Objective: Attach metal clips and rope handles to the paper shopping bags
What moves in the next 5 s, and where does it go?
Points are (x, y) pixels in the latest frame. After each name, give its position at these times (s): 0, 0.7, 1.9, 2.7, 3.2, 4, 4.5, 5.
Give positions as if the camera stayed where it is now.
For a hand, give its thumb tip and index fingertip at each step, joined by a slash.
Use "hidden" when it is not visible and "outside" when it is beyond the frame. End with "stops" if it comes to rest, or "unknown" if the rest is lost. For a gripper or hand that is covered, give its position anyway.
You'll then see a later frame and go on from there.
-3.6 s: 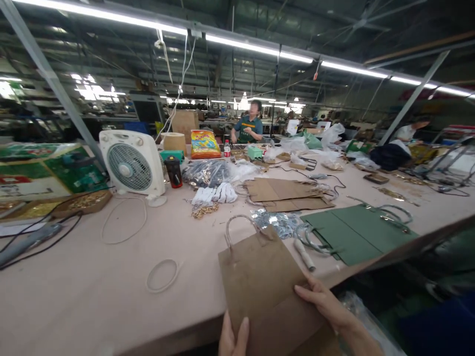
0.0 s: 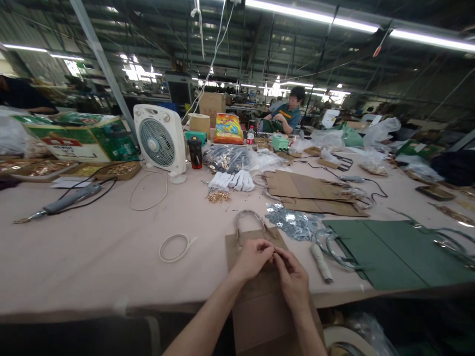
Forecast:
brown bag panel with handle: (267, 302) (266, 294) (267, 286) (267, 271) (250, 245) (254, 272) (264, 284) (264, 286)
small gold metal clip: (273, 250) (274, 244) (246, 234) (237, 237) (237, 240) (236, 245) stops
small gold metal clip: hidden hidden hidden hidden hidden (257, 192) (280, 238) (278, 235)
left hand: (276, 249)/(279, 254) (239, 233)/(237, 236) (237, 230)/(242, 224) (233, 232)/(236, 226) (226, 238)/(231, 235) (226, 229)/(224, 224) (248, 212)/(250, 208) (275, 228)/(278, 224)
right hand: (276, 256)/(273, 250) (275, 248)/(274, 246) (245, 236)/(247, 236) (238, 239)/(235, 237) (242, 204)/(241, 202) (260, 188)/(259, 189) (281, 236)/(280, 236) (279, 238)/(276, 234)

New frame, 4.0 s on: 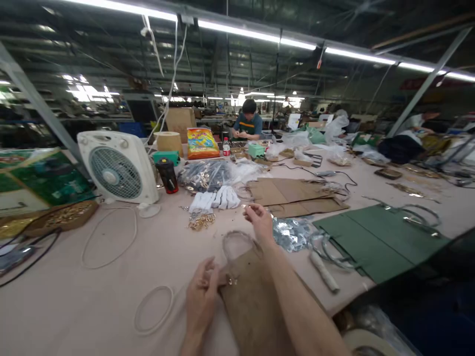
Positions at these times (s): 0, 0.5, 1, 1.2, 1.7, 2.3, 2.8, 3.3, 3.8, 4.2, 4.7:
brown bag panel with handle: (261, 314) (275, 327) (274, 326) (273, 326) (275, 323) (273, 324) (268, 315) (260, 285) (259, 289) (274, 316) (283, 328)
small gold metal clip: (246, 212) (280, 259) (277, 255) (274, 252) (270, 246) (269, 248) (266, 248) (268, 251) stops
gold metal clasp: hidden hidden hidden hidden hidden hidden hidden hidden (203, 231) (257, 254) (288, 268)
left hand: (218, 267)/(215, 258) (240, 238)/(242, 233) (272, 247)/(275, 242) (287, 234)/(284, 231) (268, 263)/(254, 249) (270, 261)/(257, 250) (270, 261)/(257, 250) (232, 232)/(231, 227) (205, 237)/(209, 234) (253, 259)/(257, 254) (287, 277)/(291, 267)
right hand: (248, 207)/(247, 207) (281, 259)/(279, 256) (279, 260)/(275, 254) (272, 254)/(270, 251) (273, 249)/(271, 247) (272, 249)/(269, 247) (268, 252)/(266, 249) (273, 251)/(273, 245) (272, 250)/(270, 246) (285, 247)/(278, 246) (293, 275)/(286, 269)

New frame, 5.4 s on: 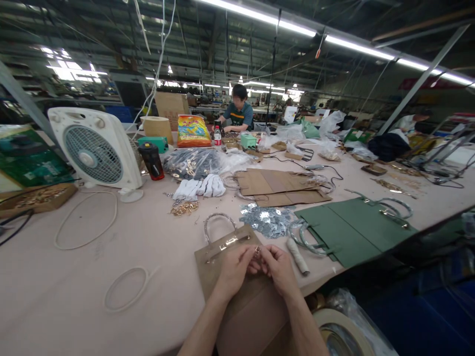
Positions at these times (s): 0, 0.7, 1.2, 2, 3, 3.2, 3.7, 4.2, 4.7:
gold metal clasp: (258, 251) (262, 255) (263, 253) (263, 257) (268, 265) (267, 271) (226, 252) (235, 240) (234, 239)
left hand: (256, 249)/(261, 250) (261, 256)/(259, 247) (261, 258)/(262, 252) (262, 259)/(262, 252) (269, 267)/(271, 260) (268, 274)/(270, 262) (219, 258)/(215, 253) (204, 240)/(204, 241) (208, 243)/(217, 235)
right hand: (260, 247)/(261, 259) (264, 254)/(264, 257) (265, 258)/(263, 257) (268, 261)/(266, 264) (275, 256)/(261, 256) (269, 264)/(262, 263) (232, 256)/(228, 252) (237, 243)/(235, 238) (237, 242)/(234, 237)

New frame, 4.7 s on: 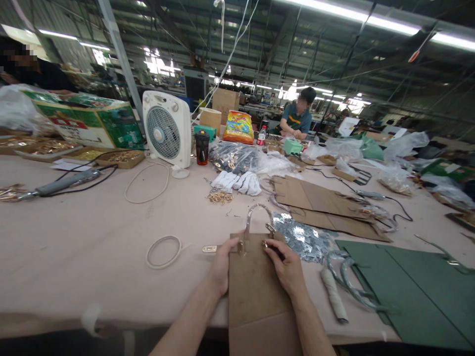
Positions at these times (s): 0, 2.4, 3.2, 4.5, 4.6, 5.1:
brown bag panel with handle: (263, 312) (268, 313) (274, 310) outside outside outside
right hand: (268, 249)/(265, 242) (272, 257)/(257, 242) (273, 256)/(257, 244) outside/(384, 349) outside (354, 315)/(331, 285)

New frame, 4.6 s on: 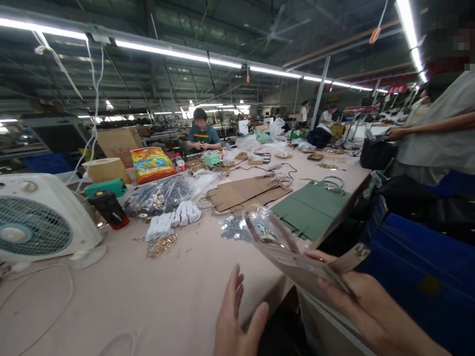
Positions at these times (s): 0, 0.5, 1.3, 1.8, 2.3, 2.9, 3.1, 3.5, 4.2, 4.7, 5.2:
brown bag panel with handle: (321, 292) (279, 324) (257, 315) (254, 319) (256, 320) (256, 320) (254, 315) (251, 311) (254, 302) (255, 301) (251, 293)
left hand: (263, 307)/(243, 271) (229, 313)/(219, 283) (214, 302)/(209, 292) (207, 300)/(206, 281) (210, 299)/(212, 285) (207, 298)/(208, 280) (206, 295)/(209, 280) (205, 297)/(211, 285) (243, 270)/(243, 255) (246, 253)/(242, 252) (243, 251)/(245, 252)
right hand: (320, 288)/(303, 257) (272, 256)/(263, 248) (249, 258)/(255, 234) (217, 285)/(207, 276) (214, 286)/(207, 276) (216, 292)/(205, 279) (215, 293)/(204, 277) (238, 262)/(233, 254) (251, 258)/(246, 252) stops

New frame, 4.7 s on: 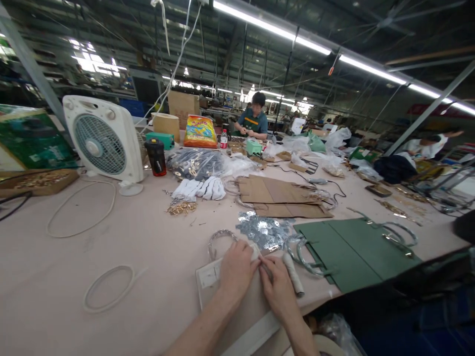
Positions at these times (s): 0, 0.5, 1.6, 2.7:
brown bag panel with handle: (249, 318) (248, 307) (255, 310) (255, 321)
small silver metal plate: hidden hidden (278, 227) (256, 253)
right hand: (264, 268)/(258, 257) (263, 268)/(258, 257) (276, 230)/(278, 231) (256, 252)/(256, 254)

